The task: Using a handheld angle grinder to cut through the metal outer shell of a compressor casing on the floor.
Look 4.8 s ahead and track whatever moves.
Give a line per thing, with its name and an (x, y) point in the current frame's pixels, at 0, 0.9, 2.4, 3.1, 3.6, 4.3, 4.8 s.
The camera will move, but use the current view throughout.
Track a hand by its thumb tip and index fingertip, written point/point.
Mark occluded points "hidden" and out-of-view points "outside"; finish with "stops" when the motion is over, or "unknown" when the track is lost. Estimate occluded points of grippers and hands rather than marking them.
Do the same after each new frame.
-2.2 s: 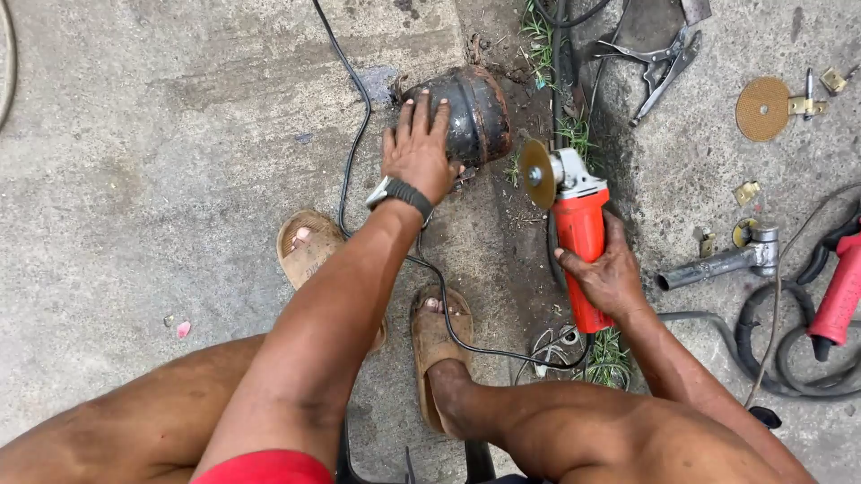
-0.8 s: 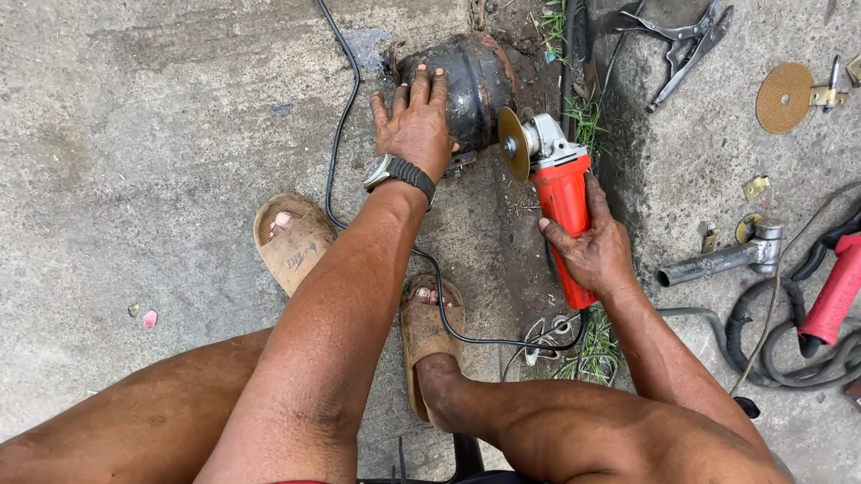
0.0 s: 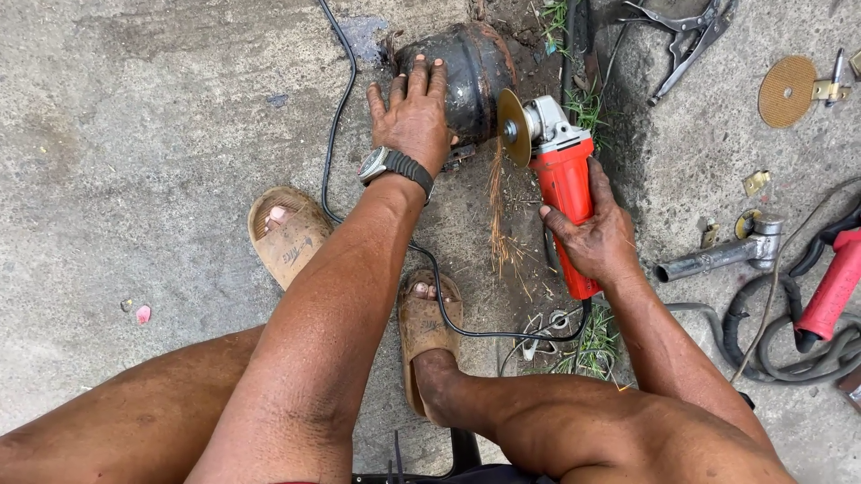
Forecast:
red angle grinder: (565, 183) (564, 165) (565, 161) (566, 151) (569, 158) (568, 176) (569, 168)
right hand: (547, 213)/(594, 160) (548, 200)/(594, 140) (547, 195)/(593, 137) (552, 188)/(596, 130) (553, 195)/(600, 138) (551, 210)/(599, 156) (551, 203)/(601, 149)

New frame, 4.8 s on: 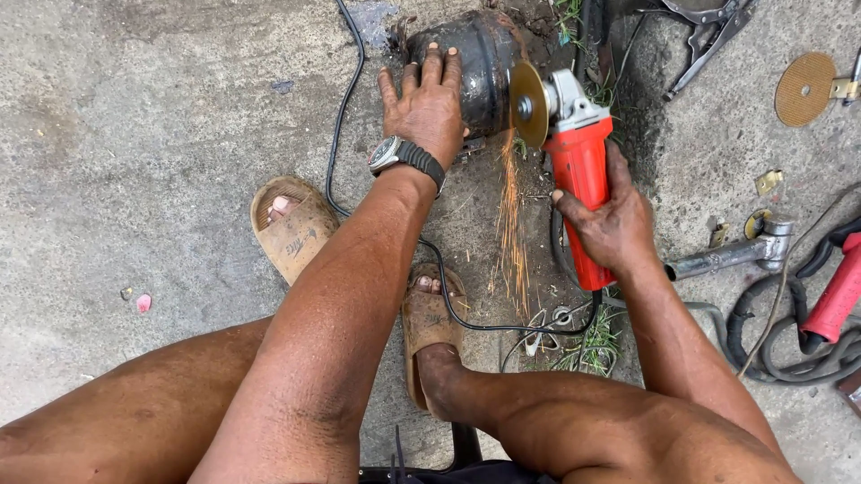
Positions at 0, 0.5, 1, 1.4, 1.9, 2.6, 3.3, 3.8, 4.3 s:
red angle grinder: (580, 164) (580, 144) (574, 181) (577, 139) (579, 156) (578, 163) (578, 164) (575, 168) (577, 158)
right hand: (561, 199)/(614, 144) (561, 183)/(614, 120) (558, 214)/(607, 161) (560, 177)/(614, 116) (561, 191)/(611, 133) (560, 197)/(616, 142) (559, 197)/(613, 141) (557, 200)/(607, 146) (561, 193)/(606, 137)

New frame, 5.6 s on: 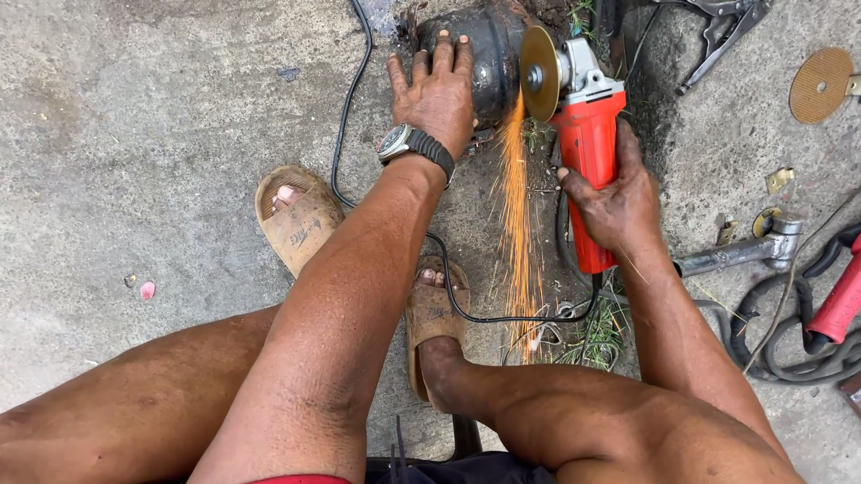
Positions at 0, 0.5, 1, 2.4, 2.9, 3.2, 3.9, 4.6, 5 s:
red angle grinder: (588, 141) (587, 138) (586, 142) (585, 146) (584, 168) (587, 159) (587, 163) (584, 174) (586, 165)
right hand: (568, 180)/(617, 121) (568, 176)/(620, 118) (566, 181)/(615, 121) (567, 185)/(614, 127) (566, 204)/(616, 148) (568, 197)/(616, 139) (569, 199)/(618, 141) (566, 209)/(616, 156) (567, 203)/(616, 143)

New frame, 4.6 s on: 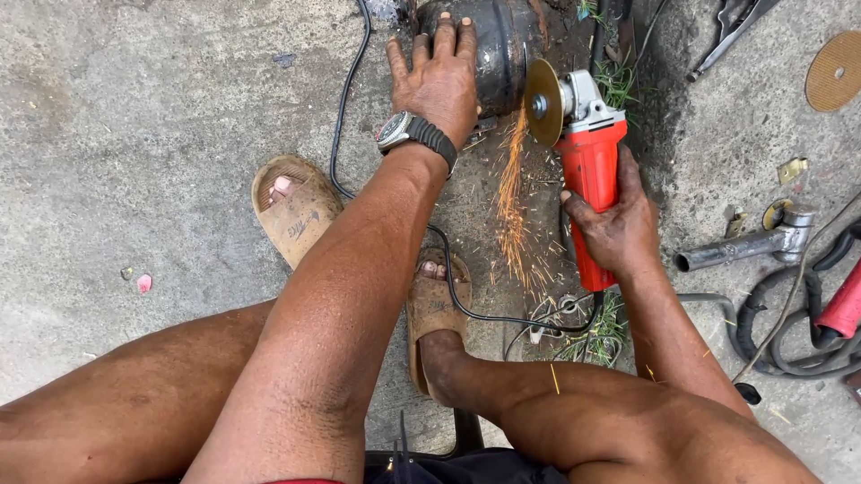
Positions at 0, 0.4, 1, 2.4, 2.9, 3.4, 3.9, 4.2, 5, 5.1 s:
right hand: (571, 202)/(622, 146) (571, 195)/(623, 133) (571, 188)/(621, 129) (569, 209)/(619, 153) (568, 209)/(618, 153) (570, 195)/(621, 136) (567, 211)/(615, 158) (568, 204)/(619, 150) (566, 214)/(614, 157) (565, 209)/(617, 159)

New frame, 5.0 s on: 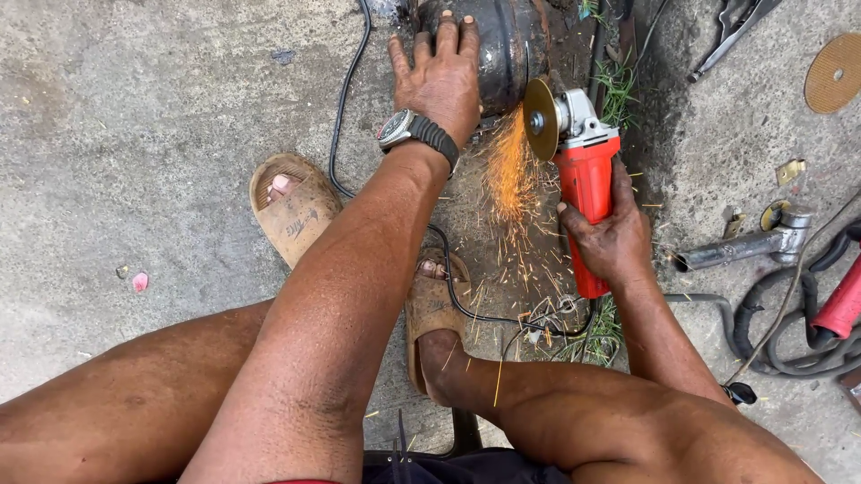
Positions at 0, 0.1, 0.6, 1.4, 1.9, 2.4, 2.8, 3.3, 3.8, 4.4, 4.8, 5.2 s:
right hand: (567, 214)/(616, 157) (567, 209)/(619, 159) (565, 220)/(611, 166) (566, 202)/(620, 148) (566, 202)/(618, 145) (563, 215)/(610, 160) (562, 208)/(612, 149) (562, 216)/(611, 167) (562, 214)/(610, 160) (562, 222)/(606, 172) (561, 209)/(610, 157) (561, 217)/(610, 166)

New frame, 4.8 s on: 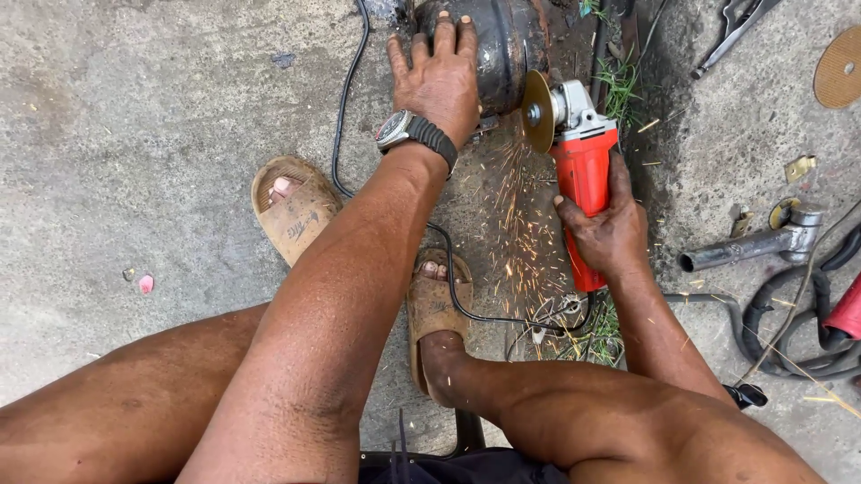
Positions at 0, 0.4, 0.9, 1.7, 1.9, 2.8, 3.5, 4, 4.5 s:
red angle grinder: (584, 171) (579, 180) (579, 181) (577, 183) (576, 183) (574, 181) (568, 187) (564, 205) (564, 218)
black rusty compressor casing: (482, 51) (480, 50) (480, 52) (481, 52) (481, 53) (479, 53) (476, 53) (466, 39) (464, 43)
left hand: (453, 93)/(464, 16) (455, 94)/(462, 16) (462, 97)/(462, 16) (458, 93)/(464, 16) (455, 95)/(462, 18) (456, 95)/(461, 18) (450, 93)/(458, 19) (465, 132)/(401, 43) (443, 116)/(398, 47)
right hand: (563, 208)/(613, 155) (563, 215)/(614, 163) (559, 214)/(604, 158) (556, 216)/(606, 164) (558, 216)/(607, 162) (554, 215)/(600, 160) (549, 218)/(599, 169) (545, 231)/(590, 190) (539, 232)/(579, 202)

